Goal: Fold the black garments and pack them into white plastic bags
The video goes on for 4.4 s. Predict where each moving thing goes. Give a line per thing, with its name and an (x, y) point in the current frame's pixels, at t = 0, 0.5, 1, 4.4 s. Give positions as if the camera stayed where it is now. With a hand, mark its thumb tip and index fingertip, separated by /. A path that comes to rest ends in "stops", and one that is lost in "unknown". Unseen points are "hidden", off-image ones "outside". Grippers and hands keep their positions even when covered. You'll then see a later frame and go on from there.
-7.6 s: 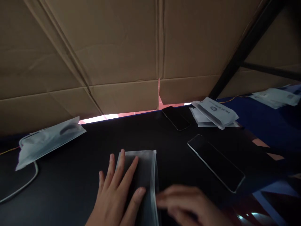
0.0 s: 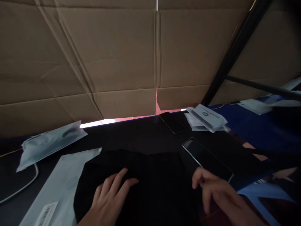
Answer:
black garment: (139, 188) (146, 186) (144, 186) (149, 187)
left hand: (131, 224)/(135, 182) (126, 173)/(130, 159) (125, 176)/(127, 154) (120, 184)/(117, 159)
right hand: (200, 190)/(203, 212) (190, 140)/(187, 135) (167, 166)/(159, 155) (190, 178)/(181, 162)

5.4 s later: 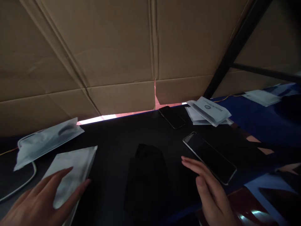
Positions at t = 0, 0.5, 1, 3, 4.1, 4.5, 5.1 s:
white translucent zip bag with barcode label: (68, 183) (113, 183) (121, 181) (120, 167) (119, 179) (120, 183) (129, 188)
black garment: (146, 182) (146, 182) (146, 182) (150, 184) (132, 183) (128, 183) (132, 187)
right hand: (195, 176)/(183, 164) (128, 199)/(122, 197) (134, 199)/(128, 205) unknown

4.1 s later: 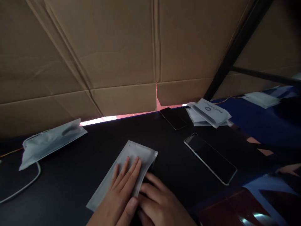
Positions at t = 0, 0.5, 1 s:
white translucent zip bag with barcode label: (123, 179) (125, 183) (133, 187)
left hand: (131, 198)/(139, 169) (134, 202)/(139, 168) outside/(154, 177)
right hand: (136, 205)/(131, 193) (139, 198)/(128, 169) (127, 204)/(121, 194)

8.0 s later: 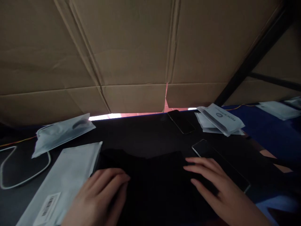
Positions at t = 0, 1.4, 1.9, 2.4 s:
black garment: (150, 188) (150, 179) stops
left hand: (118, 188)/(125, 179) (121, 144)/(122, 133) unknown
right hand: (195, 182)/(185, 172) (170, 140)/(167, 133) (187, 156)/(183, 159) (188, 156)/(178, 147)

